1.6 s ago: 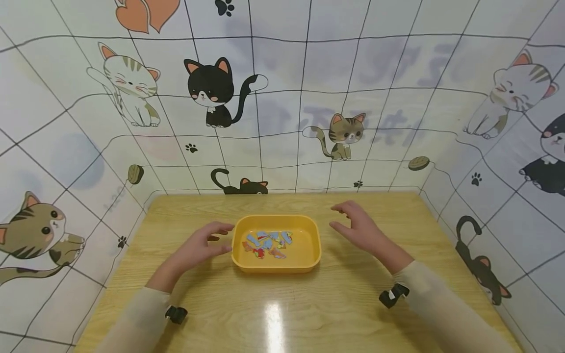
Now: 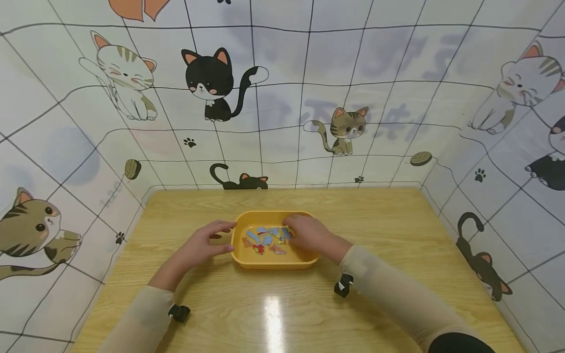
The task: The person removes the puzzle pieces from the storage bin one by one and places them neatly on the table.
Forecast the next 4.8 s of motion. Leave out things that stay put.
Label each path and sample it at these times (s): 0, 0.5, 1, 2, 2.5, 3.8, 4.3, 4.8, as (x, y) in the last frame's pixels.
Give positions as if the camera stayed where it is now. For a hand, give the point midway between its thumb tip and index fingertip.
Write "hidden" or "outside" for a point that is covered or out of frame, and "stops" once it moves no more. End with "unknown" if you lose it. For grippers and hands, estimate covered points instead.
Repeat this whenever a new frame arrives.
small light blue puzzle piece: (286, 233) (286, 233) (287, 235) (288, 228) (300, 218) (329, 216) (328, 224) (327, 225)
right hand: (290, 233) (289, 234) (290, 238) (289, 230) (302, 220) (332, 218) (330, 226) (330, 225)

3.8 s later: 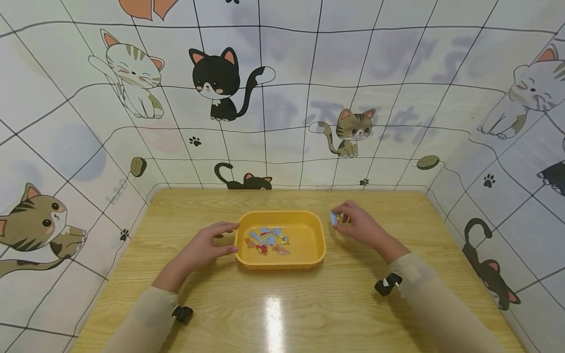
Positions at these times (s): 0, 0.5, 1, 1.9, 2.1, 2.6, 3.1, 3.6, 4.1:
right hand: (336, 220) (334, 228) (334, 227) (326, 217) (317, 218) (296, 230) (286, 233) (283, 235) (284, 237)

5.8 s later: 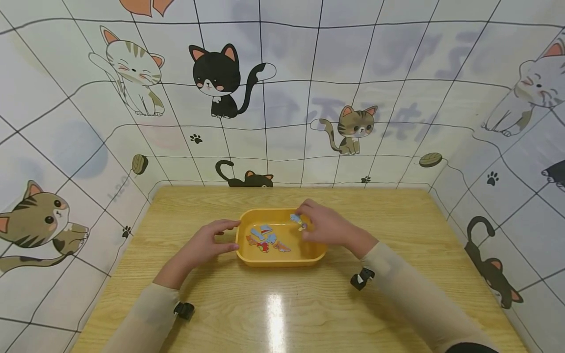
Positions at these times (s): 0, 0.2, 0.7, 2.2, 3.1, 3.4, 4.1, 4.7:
blue and yellow puzzle piece: (298, 222) (303, 220) (321, 214) (346, 222) stops
right hand: (303, 224) (308, 222) (325, 215) (349, 224) (349, 225) (349, 225) (347, 223) (336, 218)

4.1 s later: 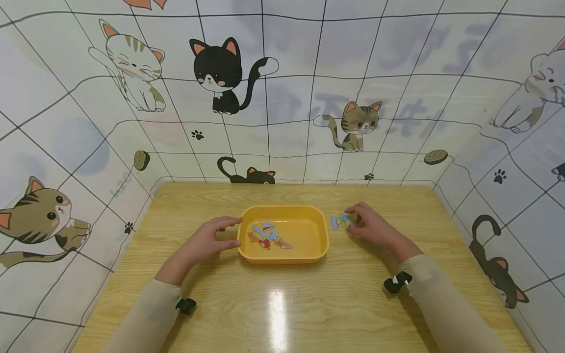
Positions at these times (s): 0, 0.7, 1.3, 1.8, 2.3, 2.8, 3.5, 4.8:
orange and pink puzzle piece: (283, 244) (283, 244) (283, 244) (283, 244) (284, 244) (284, 244) (285, 243) (298, 225)
right hand: (350, 221) (338, 216) (301, 233) (288, 243) (286, 247) (287, 245) (288, 244) (301, 226)

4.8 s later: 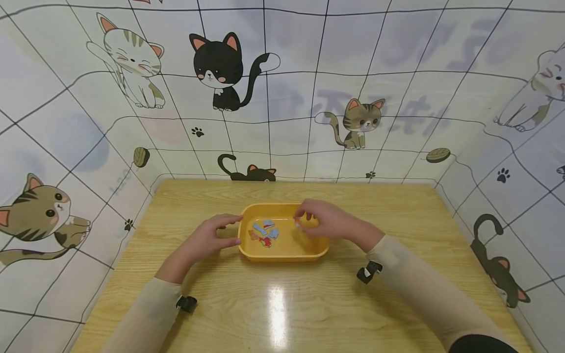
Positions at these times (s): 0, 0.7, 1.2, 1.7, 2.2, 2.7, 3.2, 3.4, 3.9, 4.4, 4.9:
orange and pink puzzle piece: (298, 224) (344, 213) (362, 214) (360, 217) stops
right hand: (302, 225) (347, 214) (366, 218) (365, 220) (363, 221) (363, 221) (344, 211) (327, 216) (286, 229) (277, 234) (275, 236)

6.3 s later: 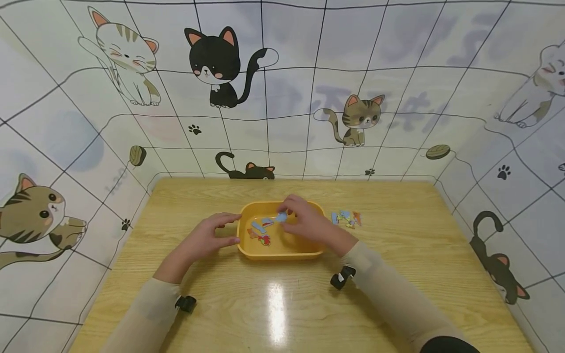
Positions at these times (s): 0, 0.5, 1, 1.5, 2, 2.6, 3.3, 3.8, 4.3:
rounded sky blue puzzle piece: (282, 217) (306, 213) (333, 210) (355, 210) (365, 213) stops
right hand: (283, 220) (308, 216) (335, 213) (355, 212) (365, 213) stops

